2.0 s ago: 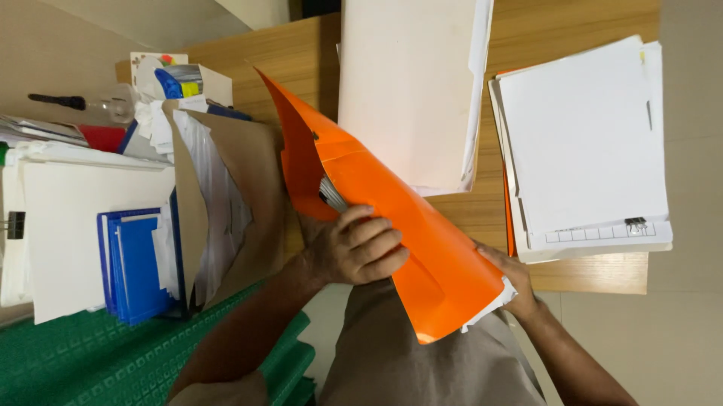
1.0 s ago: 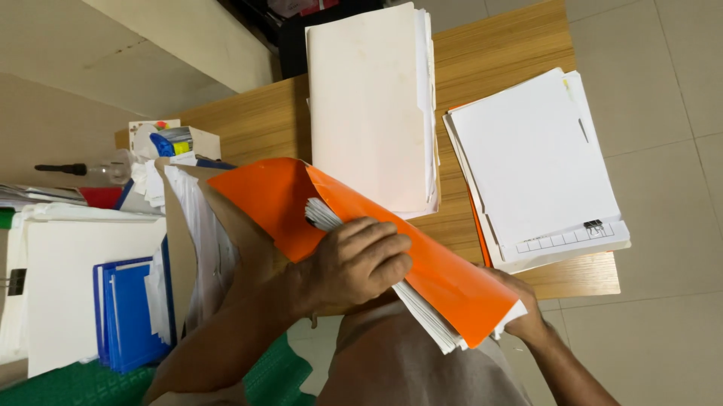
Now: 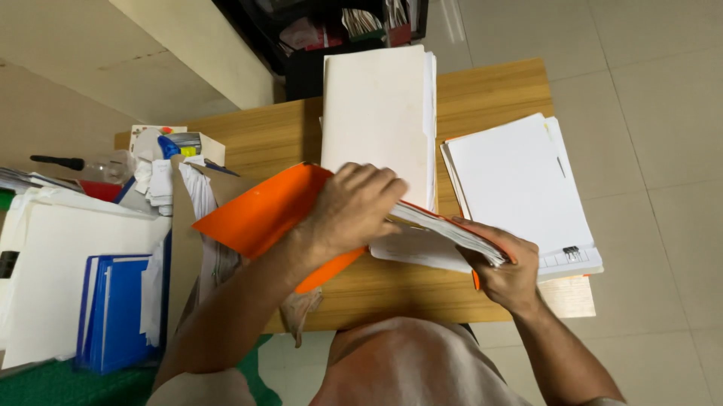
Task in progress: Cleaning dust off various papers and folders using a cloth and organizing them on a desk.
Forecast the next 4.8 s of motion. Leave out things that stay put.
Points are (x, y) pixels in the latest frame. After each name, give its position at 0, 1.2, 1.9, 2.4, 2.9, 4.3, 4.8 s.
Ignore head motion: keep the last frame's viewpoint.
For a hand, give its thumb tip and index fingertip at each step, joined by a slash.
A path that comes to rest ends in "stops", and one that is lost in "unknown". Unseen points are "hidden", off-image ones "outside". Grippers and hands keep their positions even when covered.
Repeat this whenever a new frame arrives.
orange folder with fastened papers: (361, 220) (371, 228) (385, 231) (387, 234) (389, 227) (413, 249) (393, 253)
left hand: (399, 216)/(402, 193) (422, 227)/(431, 212) (402, 212)/(400, 184) (411, 214)/(415, 186) (414, 209)/(421, 184) (324, 253)/(329, 244) (344, 257)/(344, 236)
right hand: (461, 248)/(461, 224) (474, 264)/(467, 220) (481, 227)/(477, 216) (478, 223)/(472, 215) (473, 242)/(472, 223) (472, 241)/(483, 221) (449, 254)/(462, 221)

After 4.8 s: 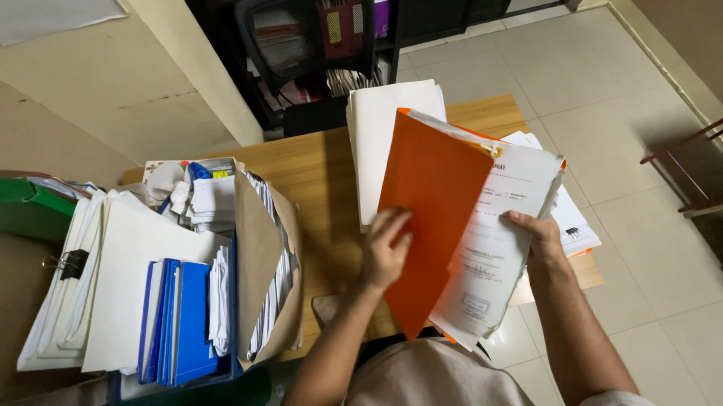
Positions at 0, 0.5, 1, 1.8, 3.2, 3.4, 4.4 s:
orange folder with fastened papers: (458, 226) (431, 247) (417, 244) (453, 236) (440, 204) (423, 216) (473, 253)
left hand: (413, 235)/(412, 214) (365, 218)/(364, 195) (384, 227)/(379, 213) (419, 261)/(412, 245) (417, 260)/(405, 244) (402, 265)/(394, 251) (434, 281)/(421, 261)
right hand: (510, 215)/(507, 195) (498, 221)/(488, 204) (475, 219)/(473, 206) (508, 191)/(488, 189) (527, 204)/(510, 191) (499, 200)/(488, 210) (506, 266)/(494, 253)

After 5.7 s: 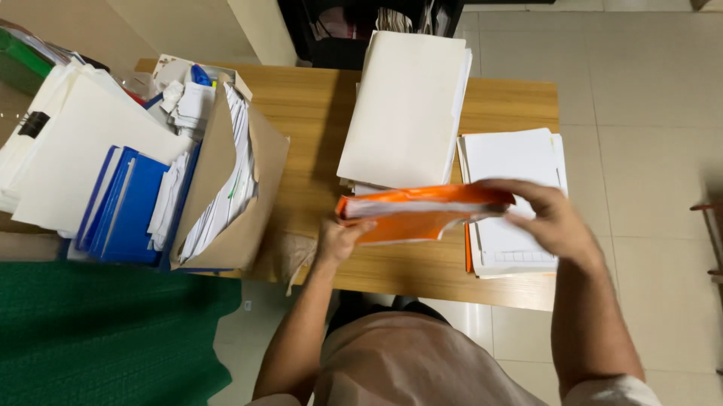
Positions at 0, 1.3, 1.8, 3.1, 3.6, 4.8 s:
orange folder with fastened papers: (420, 212) (452, 190) (432, 195) (445, 206) (435, 128) (427, 151)
left hand: (376, 226)/(374, 210) (340, 219)/(342, 196) (344, 228)/(357, 201) (343, 234)/(357, 211) (349, 219)/(363, 192) (381, 232)/(376, 214)
right hand: (495, 217)/(485, 183) (543, 216)/(548, 211) (490, 215)/(500, 191) unknown

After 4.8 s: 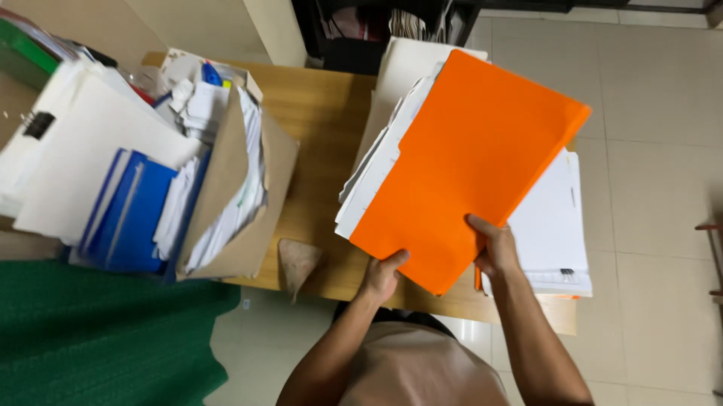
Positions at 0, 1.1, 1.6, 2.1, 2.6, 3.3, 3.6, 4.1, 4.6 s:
orange folder with fastened papers: (461, 169) (431, 125) (442, 123) (440, 125) (433, 131) (418, 144) (423, 138) (430, 134) (434, 127)
beige dusting cloth: (297, 262) (306, 245) (441, 159) (460, 153) (438, 114) (439, 55) (472, 116) (447, 127) (453, 141)
left hand: (406, 250)/(401, 229) (330, 251)/(308, 232) (443, 197)/(437, 169) (457, 184)/(461, 163) (446, 155)/(451, 135) (463, 95)/(462, 78) (481, 148)/(486, 133) (452, 164)/(456, 147) (451, 177)/(453, 155)
right hand: (472, 213)/(470, 196) (441, 198)/(440, 186) (441, 203)/(450, 178) (440, 205)/(450, 182) (448, 194)/(445, 185) (442, 197)/(446, 188) (444, 196)/(447, 186) (450, 194)/(452, 184) (450, 193)/(452, 182)

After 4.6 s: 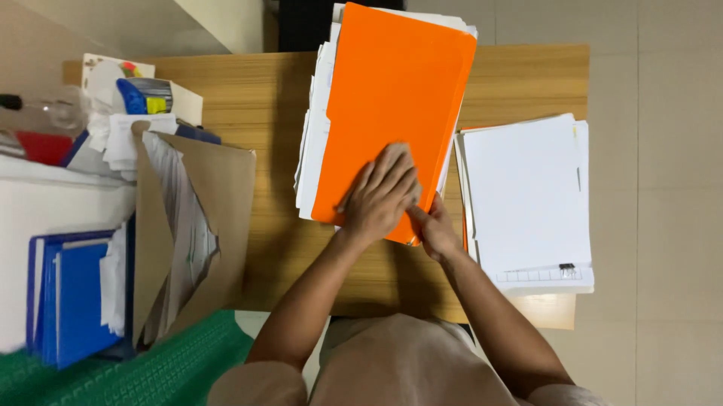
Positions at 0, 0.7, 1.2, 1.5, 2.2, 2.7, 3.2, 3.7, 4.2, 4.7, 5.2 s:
orange folder with fastened papers: (386, 124) (388, 130) (359, 116) (244, 65) (372, 170) (390, 155) (386, 149) (384, 159) (386, 156) (389, 156) (380, 173)
beige dusting cloth: (390, 171) (375, 230) (308, 190) (185, 227) (335, 269) (313, 205) (339, 213) (359, 212) (354, 208) (375, 218) (384, 175)
left hand: (406, 191)/(406, 165) (401, 254)/(387, 221) (319, 182)/(315, 171) (209, 184)/(188, 171) (322, 230)/(328, 217) (333, 214)/(322, 192) (367, 224)/(360, 201) (381, 231)/(380, 204) (376, 227)/(379, 201) (390, 242)/(396, 218) (398, 198)/(400, 172)
right hand: (411, 204)/(414, 187) (410, 199)/(410, 188) (383, 184)/(372, 177) (350, 177)/(337, 163) (413, 204)/(400, 195) (424, 206)/(414, 199) (425, 194)/(411, 190) (433, 185)/(414, 183) (434, 181)/(422, 178) (435, 184)/(424, 185) (428, 195)/(414, 197)

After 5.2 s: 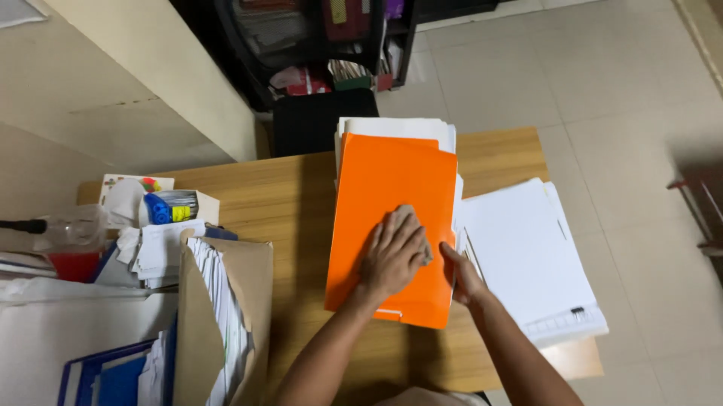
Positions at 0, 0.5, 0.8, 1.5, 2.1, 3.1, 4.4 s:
orange folder with fastened papers: (394, 229) (386, 228) (392, 220) (397, 215) (408, 241) (380, 338) (410, 268)
beige dusting cloth: (404, 229) (412, 148) (396, 173) (385, 277) (292, 352) stops
left hand: (421, 248)/(417, 224) (426, 162)/(416, 145) (411, 193)/(400, 174) (405, 293)/(395, 269) (320, 329)/(317, 314) (318, 343)/(330, 294) (357, 286)/(348, 264)
right hand: (444, 243)/(429, 246) (434, 243)/(431, 259) (439, 235)/(417, 241) (442, 237)/(424, 236) (432, 296)/(429, 270) (440, 336)/(432, 337) (452, 282)/(446, 273)

